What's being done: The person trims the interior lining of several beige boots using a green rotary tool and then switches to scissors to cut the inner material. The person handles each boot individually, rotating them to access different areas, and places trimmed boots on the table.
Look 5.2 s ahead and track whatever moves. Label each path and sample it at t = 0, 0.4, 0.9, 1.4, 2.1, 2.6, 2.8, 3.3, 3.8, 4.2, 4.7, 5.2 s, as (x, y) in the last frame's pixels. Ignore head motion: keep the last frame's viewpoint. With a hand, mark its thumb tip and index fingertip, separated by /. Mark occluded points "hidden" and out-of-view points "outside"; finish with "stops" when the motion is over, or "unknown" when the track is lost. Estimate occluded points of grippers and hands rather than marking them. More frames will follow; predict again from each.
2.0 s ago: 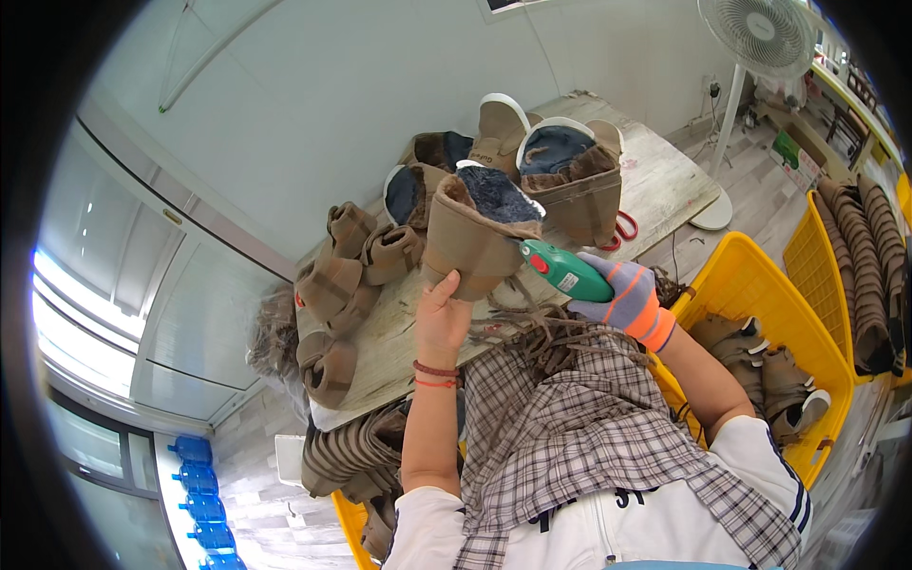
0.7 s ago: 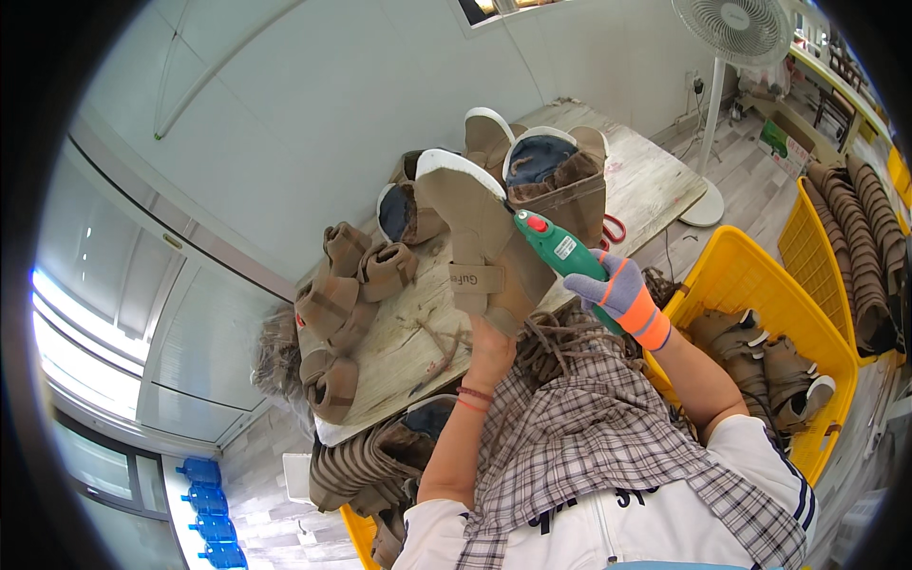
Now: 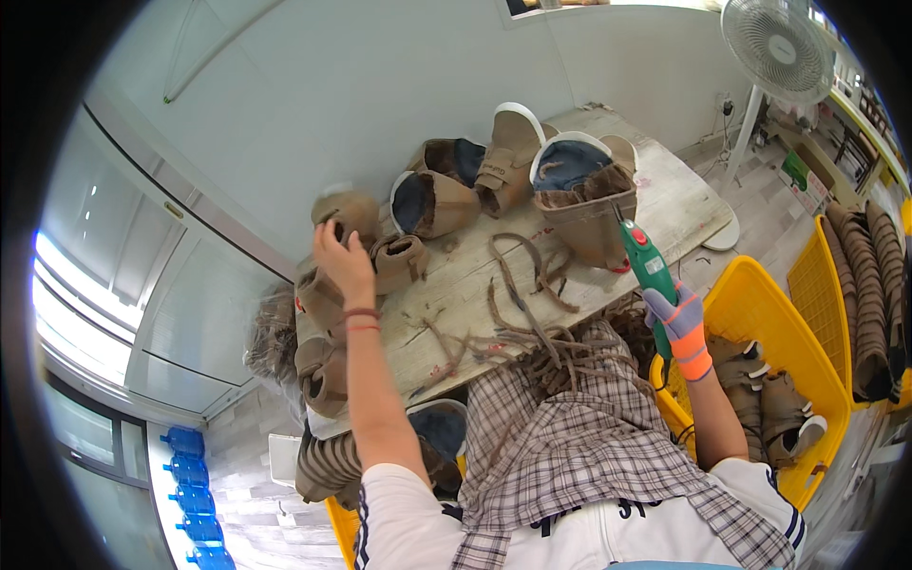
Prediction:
green electric trimming tool: (648, 266) (652, 273) (645, 283) (625, 292) (648, 290) (676, 296) (676, 298) (635, 288) (555, 299) (559, 315) (562, 312) (554, 297)
beige boot upper: (509, 158) (503, 155) (464, 171) (377, 187) (344, 185) (380, 197) stops
beige boot upper: (584, 199) (584, 199) (584, 199) (584, 199) (584, 199) (583, 202) (559, 201) (401, 226) (382, 294) (411, 296) (440, 273) (458, 246)
beige boot upper: hidden hidden hidden hidden hidden hidden hidden (514, 226) (497, 335) stops
left hand: (357, 234)/(343, 225) (498, 213)/(488, 208) (442, 179)/(445, 183) (325, 223)/(336, 210) (375, 213)/(378, 214) (568, 243)/(586, 251) (527, 231)/(533, 230) (377, 257)/(370, 242) (309, 306)/(326, 283) (338, 297)/(360, 277) (369, 280)/(391, 257) (413, 289)/(417, 255)
right hand: (648, 291)/(648, 288) (650, 301)/(654, 289) (640, 307)/(646, 295) (624, 322)/(632, 295) (644, 321)/(654, 296) (667, 323)/(675, 306) (670, 326)/(677, 309) (631, 322)/(642, 292) (567, 330)/(578, 277) (571, 342)/(581, 287) (573, 343)/(584, 289) (561, 340)/(566, 280)

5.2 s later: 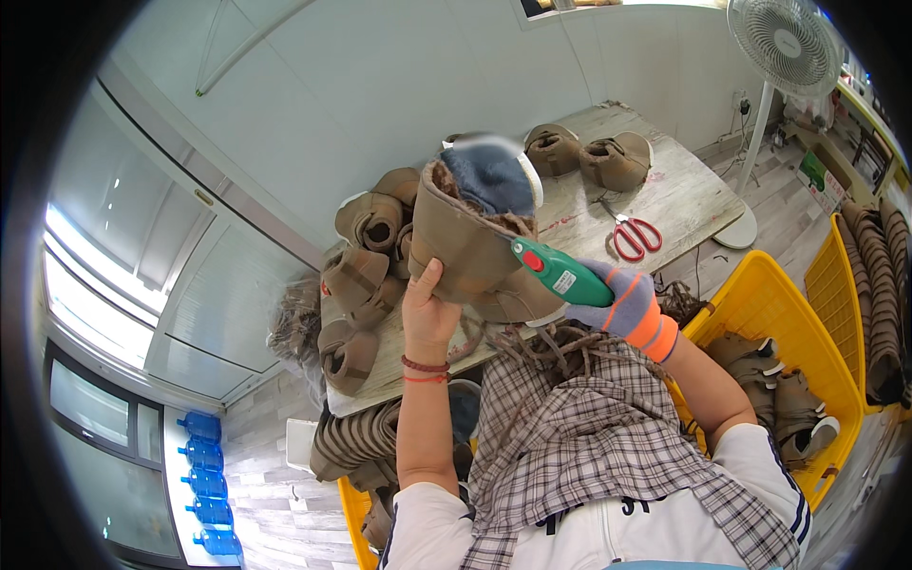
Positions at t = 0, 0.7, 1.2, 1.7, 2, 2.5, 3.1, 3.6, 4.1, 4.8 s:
green electric trimming tool: (563, 274) (576, 246) (603, 229) (625, 226) (650, 242) (643, 260) (632, 265) (628, 254) (612, 275) (601, 288)
beige boot upper: (473, 222) (487, 207) (512, 199) (500, 190) (411, 165) (425, 181) stops
beige boot upper: (519, 299) (519, 299) (519, 299) (519, 299) (519, 299) (502, 255) (497, 261) (471, 232) (467, 254) (485, 257)
left hand: (432, 264)/(437, 234) (509, 273)/(503, 260) (530, 284)/(529, 263) (515, 258)/(496, 231) (403, 194)/(392, 192) (484, 287)/(465, 274) (485, 285)/(475, 290) (440, 252)/(449, 238) (411, 247)/(424, 234) (428, 250)/(444, 238)
right hand: (569, 314)/(574, 258) (577, 283)/(587, 245) (599, 260)/(603, 247) (624, 255)/(629, 244) (645, 268)/(650, 260) (640, 283)/(646, 277) (631, 290)/(638, 281) (625, 283)/(634, 266) (618, 303)/(632, 257) (610, 318)/(623, 268)

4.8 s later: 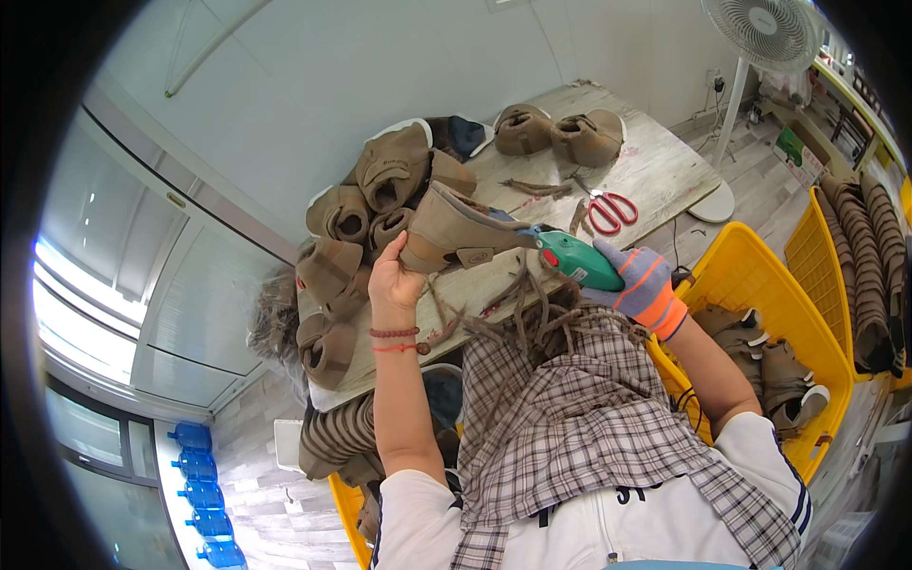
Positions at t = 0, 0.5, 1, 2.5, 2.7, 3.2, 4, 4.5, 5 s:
green electric trimming tool: (579, 261) (571, 254) (566, 238) (583, 206) (594, 198) (658, 177) (643, 157) (648, 180) (648, 180)
red-handled scissors: (604, 207) (604, 207) (604, 207) (604, 207) (604, 207) (604, 207) (604, 207) (601, 205) (606, 243)
beige boot upper: (456, 231) (465, 223) (475, 192) (513, 195) (516, 213) (415, 315) (545, 180) (515, 271) (428, 327)
bunch of brown trimmed lining strips: (539, 316) (539, 316) (539, 316) (539, 316) (539, 316) (539, 316) (585, 297) (592, 326) (592, 326)
left hand: (400, 233)/(416, 220) (406, 231)/(420, 214) (435, 235)/(431, 204) (501, 299)/(507, 283) (499, 312)/(506, 295) (425, 362)/(412, 351) (521, 214)/(511, 209) (428, 343)/(437, 320) (342, 392)/(351, 368)
right hand: (590, 291)/(600, 240) (581, 284)/(592, 234) (570, 274)/(582, 224) (584, 237)/(583, 225) (595, 226)/(594, 221) (647, 189)/(665, 190) (632, 185)/(635, 171) (612, 218)/(619, 204) (615, 259)/(617, 253)

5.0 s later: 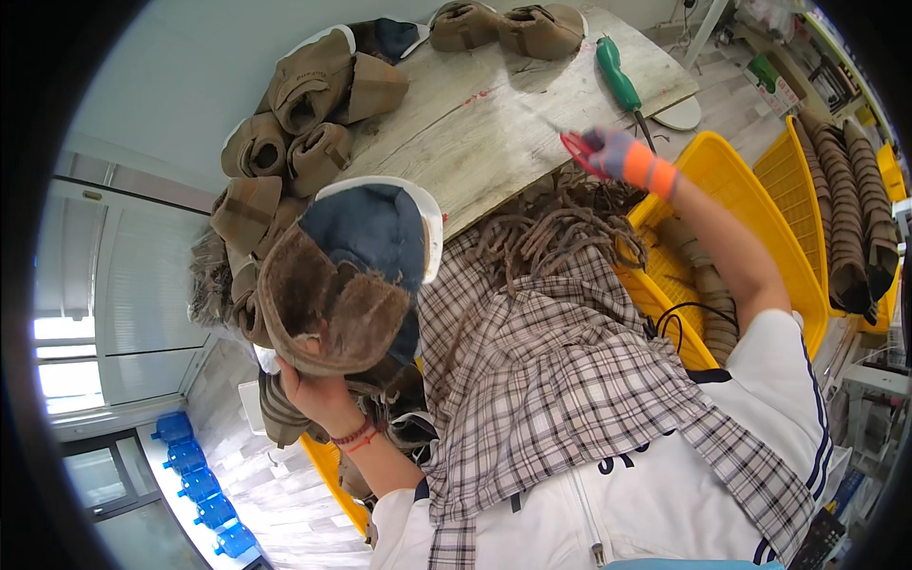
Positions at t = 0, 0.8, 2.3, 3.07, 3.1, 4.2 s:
red-handled scissors: (574, 144) (595, 240) (458, 329) (450, 329) (450, 328) (476, 329)
beige boot upper: (346, 278) (427, 321) (456, 348) (455, 354) (455, 353) (460, 343)
left hand: (276, 362)/(280, 331) (336, 367)/(352, 363) (403, 394)/(411, 371) stops
right hand: (582, 162)/(583, 156) (592, 232)/(602, 247) (494, 324)/(488, 306) (486, 319)/(490, 306) (487, 319)/(490, 306) (518, 331)/(510, 302)

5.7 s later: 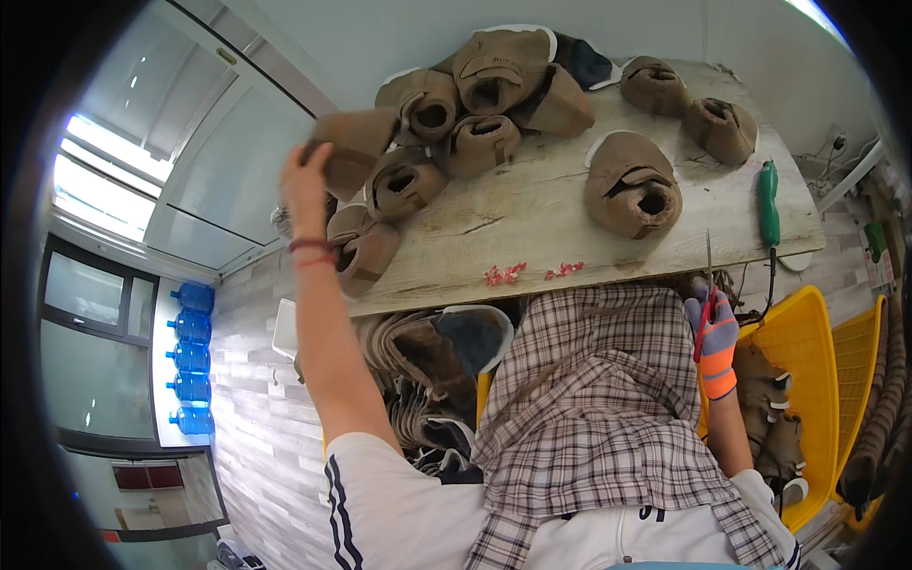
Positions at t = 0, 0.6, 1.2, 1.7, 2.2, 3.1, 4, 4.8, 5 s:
red-handled scissors: (707, 302) (613, 341) (580, 343) (561, 358) (581, 361) (573, 368) (568, 316) (707, 256) (727, 277)
beige boot upper: (351, 148) (547, 344) (540, 354) (541, 357) (545, 355) (545, 357) (551, 360) (483, 295) (619, 191)
left hand: (328, 150)/(314, 144) (463, 361)/(477, 348) (471, 373)/(479, 362) (472, 373)/(482, 360) (478, 375)/(487, 363) (477, 372)/(488, 357) (477, 363)/(490, 351) (448, 352)/(433, 308) (611, 271)/(606, 246)
right hand: (689, 305)/(702, 289) (635, 353)/(638, 330) (598, 353)/(606, 333) (585, 359)/(591, 342) (603, 363)/(612, 342) (598, 362)/(602, 351) (597, 309)/(596, 300) (696, 274)/(714, 260) (712, 289)/(734, 282)

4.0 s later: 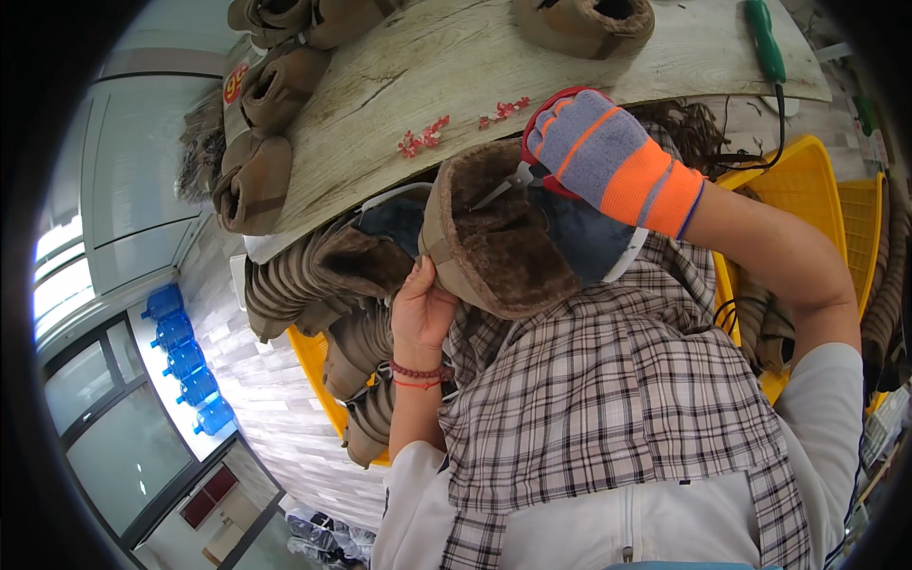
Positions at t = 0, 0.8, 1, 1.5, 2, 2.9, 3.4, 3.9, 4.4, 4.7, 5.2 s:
red-handled scissors: (523, 174) (707, 82) (731, 113) (724, 138) (705, 120) (569, 217) (558, 227) (546, 230) (569, 238) (563, 250) (562, 247)
beige boot upper: (516, 231) (378, 183) outside outside outside hidden hidden hidden hidden hidden hidden
beige boot upper: (282, 87) (282, 87) (282, 87) (282, 87) (276, 81) (503, 235) (507, 243) stops
left hand: (421, 261)/(433, 240) (332, 301)/(292, 241) (575, 94)/(556, 51) outside (263, 103)/(244, 105) (416, 276)/(432, 263) (415, 272)/(439, 255) stops
right hand: (562, 157)/(559, 145) (694, 104)/(716, 88) (714, 125)/(740, 120) (714, 149)/(725, 142) (690, 141)/(715, 128) (598, 225)/(600, 198) (584, 227)/(590, 199) (574, 231)/(581, 205) (593, 242)/(596, 212) (591, 252)/(600, 231) (596, 246)/(607, 233)

